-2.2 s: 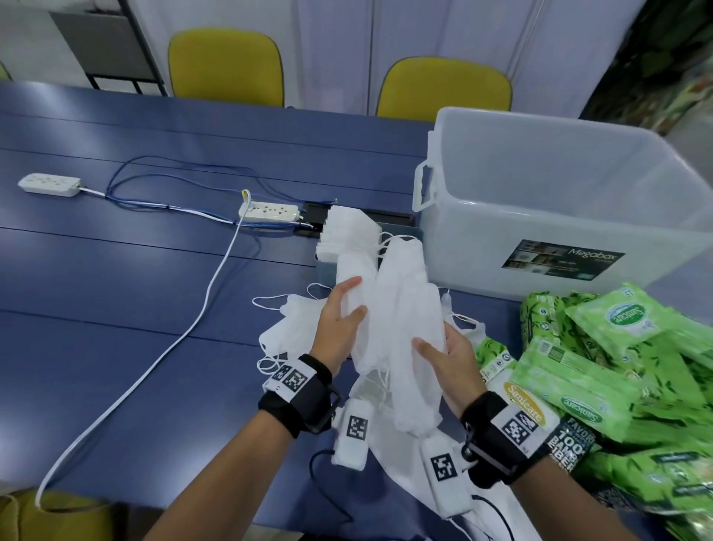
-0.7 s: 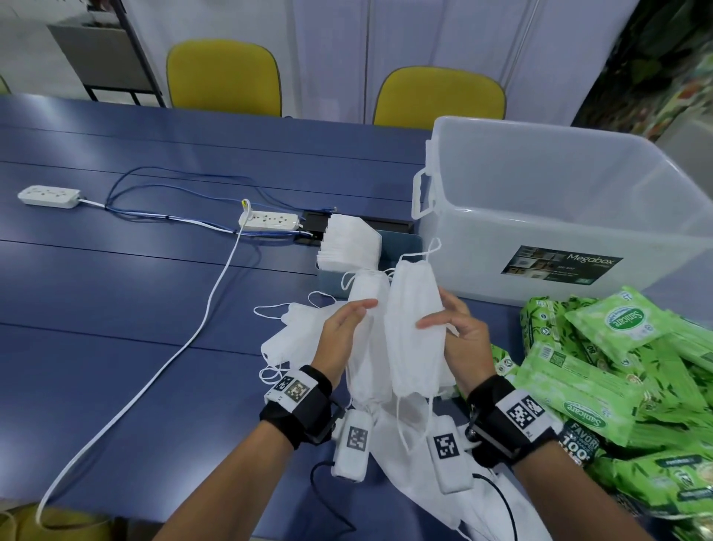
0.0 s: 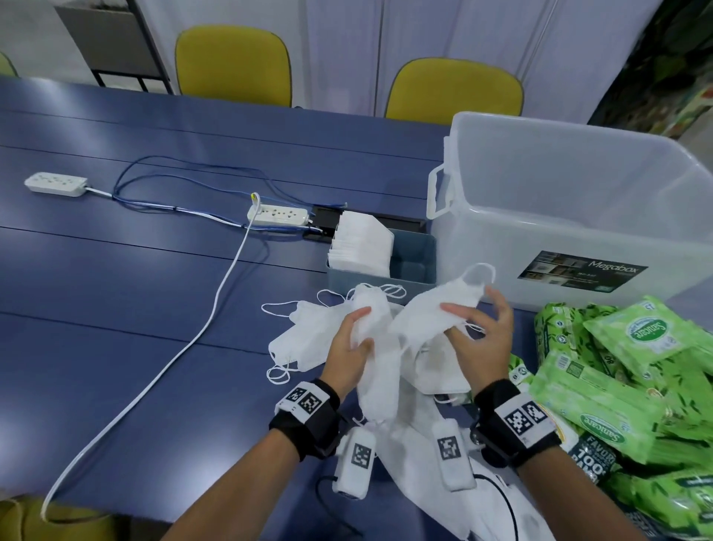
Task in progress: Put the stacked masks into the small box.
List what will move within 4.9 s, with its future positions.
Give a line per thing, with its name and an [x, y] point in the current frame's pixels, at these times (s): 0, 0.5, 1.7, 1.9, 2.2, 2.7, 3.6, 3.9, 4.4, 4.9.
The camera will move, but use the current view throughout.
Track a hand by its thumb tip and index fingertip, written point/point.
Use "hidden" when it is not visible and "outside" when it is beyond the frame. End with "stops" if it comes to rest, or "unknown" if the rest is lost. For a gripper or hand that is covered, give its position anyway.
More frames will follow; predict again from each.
stack of long white masks: [378, 355] [395, 333] [364, 385] [367, 377] [355, 358] [398, 335] [399, 363] [395, 374] [396, 347] [398, 345]
small bunch of long white masks: [301, 341] [301, 341] [310, 327] [321, 296] [386, 260] [448, 334] [457, 334] [457, 330] [473, 338] [448, 328]
left hand: [367, 341]/[373, 313] [406, 327]/[416, 336] [372, 377]/[355, 347] [372, 372]/[352, 338] [349, 340]/[355, 329] [392, 318]/[397, 314] [411, 319]/[415, 331] [410, 314]/[418, 328] [401, 327]/[379, 297] [390, 309]/[410, 310]
right hand: [439, 323]/[443, 306] [397, 339]/[399, 339] [343, 333]/[330, 306] [340, 302]/[344, 291] [392, 272]/[404, 259] [435, 334]/[435, 325] [441, 338]/[450, 313] [455, 333]/[461, 320] [453, 347]/[465, 305] [448, 327]/[456, 320]

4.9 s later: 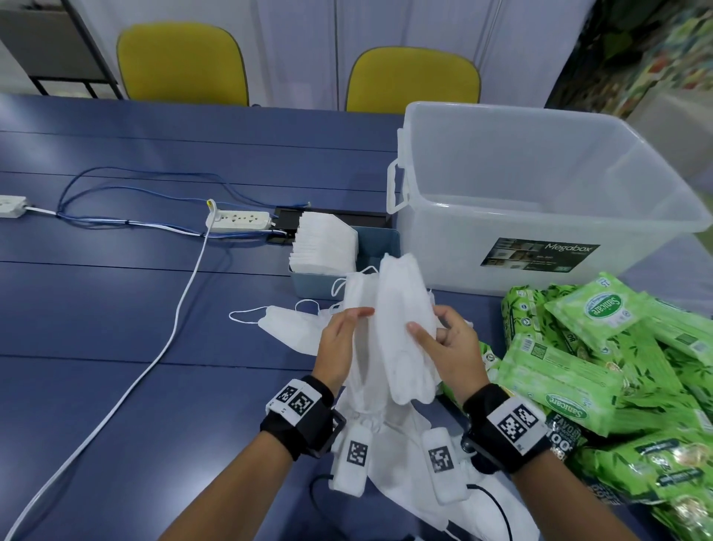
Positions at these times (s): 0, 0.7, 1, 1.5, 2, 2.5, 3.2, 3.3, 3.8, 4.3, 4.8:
stack of long white masks: [363, 346] [386, 362] [408, 351] [407, 357] [399, 362] [387, 352] [411, 367] [430, 364] [438, 368] [433, 377] [415, 377]
long white mask: [295, 328] [295, 328] [308, 330] [339, 327] [341, 328] hidden hidden hidden hidden hidden hidden
long white mask: hidden hidden hidden hidden hidden hidden [364, 355] [355, 352] [339, 344] [367, 346] [388, 339]
left hand: [352, 310]/[373, 310] [374, 328]/[364, 309] [310, 356]/[311, 313] [300, 349]/[304, 328] [336, 328]/[341, 322] [391, 341]/[387, 344] [389, 349]/[370, 341] [358, 338]/[343, 336] [333, 342]/[310, 322] [366, 338]/[347, 337] [386, 372]/[361, 307]
right hand: [410, 324]/[418, 316] [383, 360]/[389, 342] [409, 350]/[416, 336] [410, 354]/[420, 339] [402, 363]/[402, 331] [412, 326]/[392, 329] [410, 355]/[423, 346] [430, 352]/[451, 337] [438, 358]/[450, 322] [430, 369]/[423, 354] [414, 331]/[405, 341]

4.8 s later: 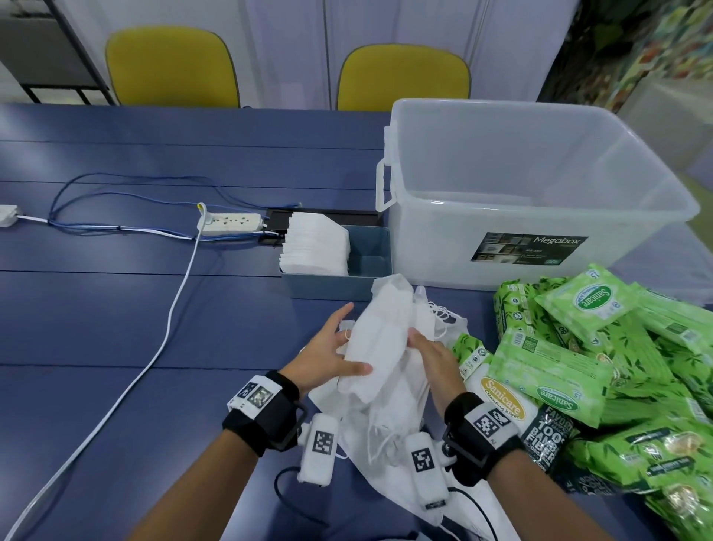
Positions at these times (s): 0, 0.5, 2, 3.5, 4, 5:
stack of long white masks: [407, 374] [416, 341] [467, 367] [411, 369] [457, 357] [443, 374]
long white mask: [379, 337] [377, 379] hidden hidden hidden hidden
left hand: [375, 370]/[351, 306] [341, 357]/[356, 356] [372, 442]/[379, 416] [394, 355]/[377, 325] [404, 397]/[402, 370] [362, 332]/[358, 345]
right hand: [404, 328]/[397, 338] [416, 324]/[399, 341] [462, 354]/[494, 312] [413, 359]/[417, 338] [456, 359]/[494, 307] [444, 368]/[431, 343]

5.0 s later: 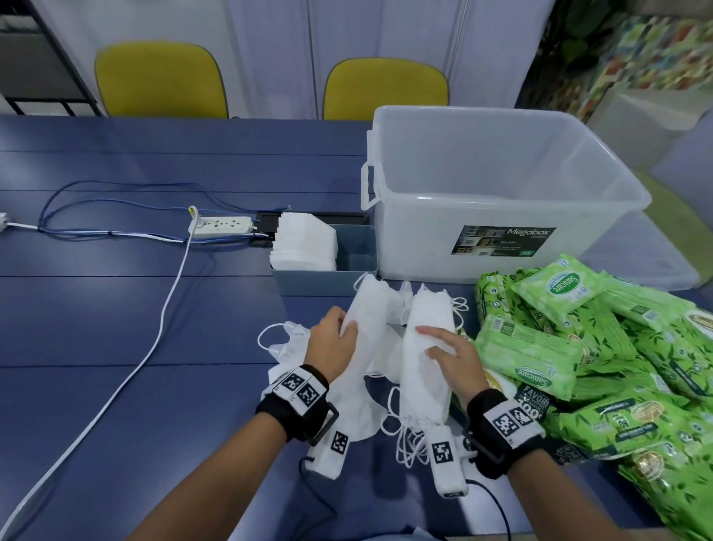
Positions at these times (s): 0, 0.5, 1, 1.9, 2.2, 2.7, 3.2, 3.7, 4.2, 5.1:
stack of long white masks: [427, 357] [397, 355] [396, 328] [474, 337] [479, 339] [440, 334] [388, 327] [394, 328] [393, 307] [323, 208]
small blue-gray box: [339, 264] [339, 264] [339, 264] [339, 264] [339, 264] [339, 264] [339, 264] [339, 264] [339, 264] [358, 267]
left hand: [350, 321]/[346, 331] [389, 340]/[395, 327] [389, 356]/[390, 310] [383, 376]/[366, 329] [364, 331]/[355, 347] [318, 359]/[312, 345] [370, 348]/[358, 298] [379, 365]/[376, 323] [377, 327]/[370, 310] [304, 296]/[318, 256]
right hand: [428, 352]/[415, 328] [401, 338]/[394, 330] [391, 362]/[421, 309] [479, 342]/[482, 329] [487, 344]/[492, 342] [449, 335]/[446, 325] [401, 352]/[402, 318] [378, 359]/[395, 328] [386, 329]/[396, 300] [320, 218]/[330, 189]

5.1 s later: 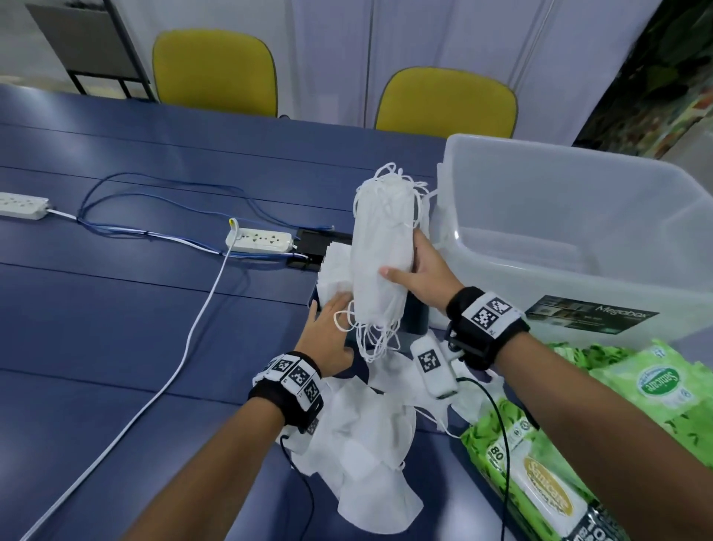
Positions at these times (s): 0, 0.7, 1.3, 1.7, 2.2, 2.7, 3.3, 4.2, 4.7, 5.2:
stack of long white masks: [382, 254] [358, 291] [346, 297] [350, 301] [354, 299] [350, 304] [357, 309] [365, 324] stops
small blue-gray box: [408, 318] [391, 309] [395, 299] [395, 299] [395, 299] [395, 294] [396, 296] [408, 354] stops
folded white mask: [363, 422] [363, 422] [363, 422] [363, 422] [363, 422] [363, 422] [363, 422] [368, 420] [371, 406] [381, 385]
left hand: [344, 345]/[365, 300] [334, 337]/[350, 326] [326, 309]/[318, 277] [324, 309]/[338, 293] [318, 306]/[327, 292] [304, 308]/[314, 311] [328, 325]/[323, 312] [373, 432]/[347, 382] [369, 419]/[356, 399] [352, 404]/[364, 373]
right hand: [378, 268]/[392, 232] [379, 319]/[375, 279] [376, 323]/[357, 293] [378, 324]/[357, 297] [380, 317]/[358, 290] [380, 314]/[351, 302] [380, 321]/[366, 310] [422, 422]/[418, 405] [405, 437]/[403, 385] [398, 381]/[395, 379]

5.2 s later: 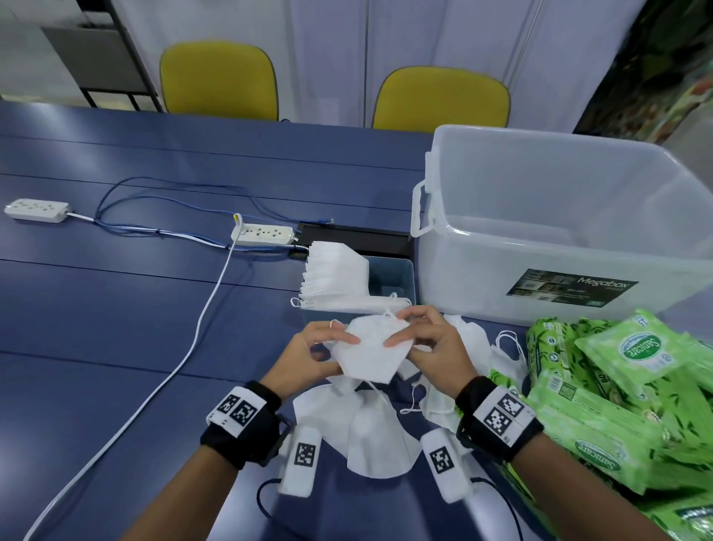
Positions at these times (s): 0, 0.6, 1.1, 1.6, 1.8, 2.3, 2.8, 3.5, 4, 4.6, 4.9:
folded white mask: [372, 348] [380, 346] [368, 280] [368, 233] [381, 221] [365, 223] [346, 257] [342, 257] [333, 261] [329, 266] [344, 256]
left hand: [348, 370]/[357, 341] [352, 362]/[352, 293] [345, 269]/[349, 264] [347, 257]/[328, 229] [365, 284]/[343, 232] [363, 287]/[337, 259] [364, 287]/[332, 249] [353, 283]/[320, 234] [349, 281]/[332, 237] [349, 284]/[313, 235] [350, 280]/[320, 260]
right hand: [390, 349]/[385, 344] [406, 341]/[400, 347] [391, 273]/[402, 243] [386, 242]/[386, 233] [396, 232]/[396, 227] [380, 234]/[378, 223] [359, 254]/[356, 257] [335, 268]/[337, 274] [315, 281]/[333, 287] [316, 289]/[334, 294] [342, 259]/[347, 276]

